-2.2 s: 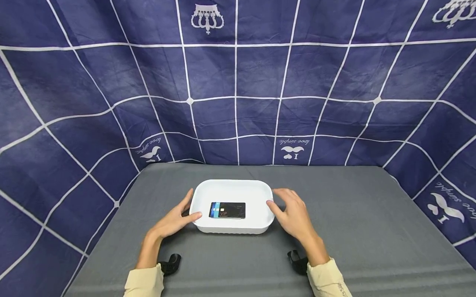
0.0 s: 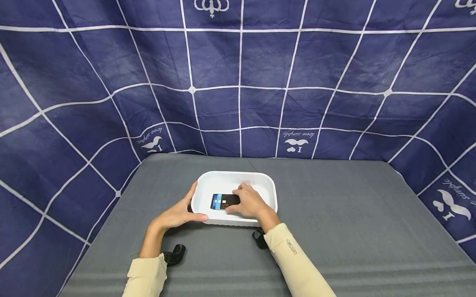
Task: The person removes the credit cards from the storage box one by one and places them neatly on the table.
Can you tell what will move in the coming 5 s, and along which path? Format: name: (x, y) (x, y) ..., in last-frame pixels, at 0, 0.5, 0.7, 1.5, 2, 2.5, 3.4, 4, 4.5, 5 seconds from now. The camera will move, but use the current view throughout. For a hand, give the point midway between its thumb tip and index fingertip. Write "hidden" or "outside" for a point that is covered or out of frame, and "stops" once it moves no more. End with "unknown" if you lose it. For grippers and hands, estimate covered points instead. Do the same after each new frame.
black VIP card: (233, 201) (233, 201) (233, 201) (231, 194) (232, 190) (271, 194) (292, 193) (291, 193) stops
right hand: (226, 204) (227, 205) (227, 204) (225, 197) (227, 193) (267, 197) (289, 197) (289, 195) (288, 198) (287, 199)

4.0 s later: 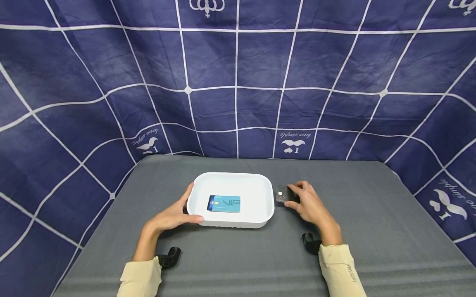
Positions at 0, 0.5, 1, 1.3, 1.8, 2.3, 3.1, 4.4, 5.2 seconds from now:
light blue VIP card: (226, 204) (226, 204) (226, 204) (226, 204) (226, 204) (226, 204) (226, 204) (226, 204) (205, 197)
right hand: (286, 196) (285, 199) (284, 200) (285, 200) (285, 200) (286, 196) (256, 180) (220, 196) (218, 203)

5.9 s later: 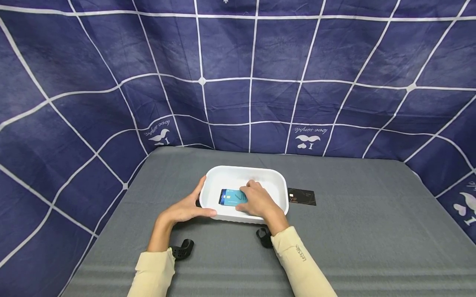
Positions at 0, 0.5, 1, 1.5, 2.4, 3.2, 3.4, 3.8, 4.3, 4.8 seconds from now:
light blue VIP card: (237, 198) (237, 198) (236, 195) (236, 196) (236, 199) (235, 193) (235, 193) (234, 192) (231, 190) (231, 187)
right hand: (234, 201) (235, 202) (235, 197) (234, 198) (235, 202) (233, 196) (233, 196) (232, 196) (228, 193) (228, 190)

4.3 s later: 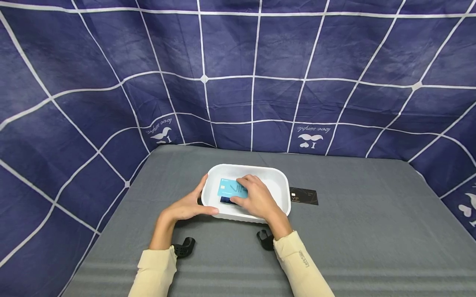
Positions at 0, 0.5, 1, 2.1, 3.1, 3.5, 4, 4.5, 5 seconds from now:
light blue VIP card: (233, 189) (234, 186) (238, 189) (300, 185) (330, 198) stops
right hand: (230, 192) (230, 189) (236, 192) (298, 187) (331, 202) (333, 202) (333, 202) (329, 198) (297, 179)

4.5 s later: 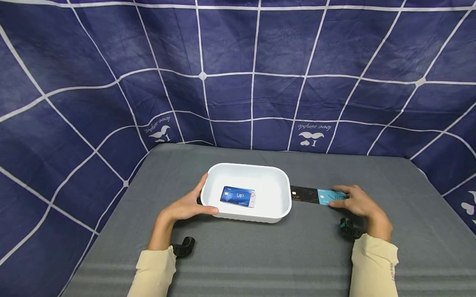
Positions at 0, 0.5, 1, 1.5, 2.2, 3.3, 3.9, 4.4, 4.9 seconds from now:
dark blue VIP card: (236, 196) (236, 196) (236, 196) (236, 196) (236, 196) (239, 196) (239, 195) (239, 186) (238, 188)
right hand: (331, 197) (298, 178) (253, 184) (236, 187) (235, 191) (235, 200) (234, 197) (236, 188) (235, 189)

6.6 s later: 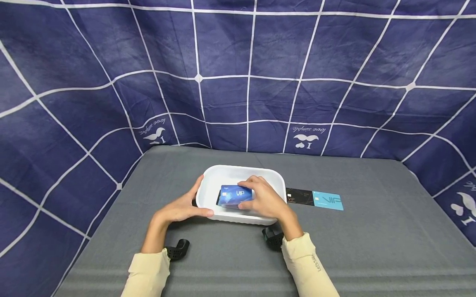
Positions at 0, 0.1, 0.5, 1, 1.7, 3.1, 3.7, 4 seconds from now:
dark blue VIP card: (236, 195) (238, 195) (250, 192) (263, 191) (293, 190) (329, 199) (353, 204) (358, 204)
right hand: (235, 198) (237, 197) (249, 194) (262, 194) (293, 193) (331, 203) (355, 208) (359, 208)

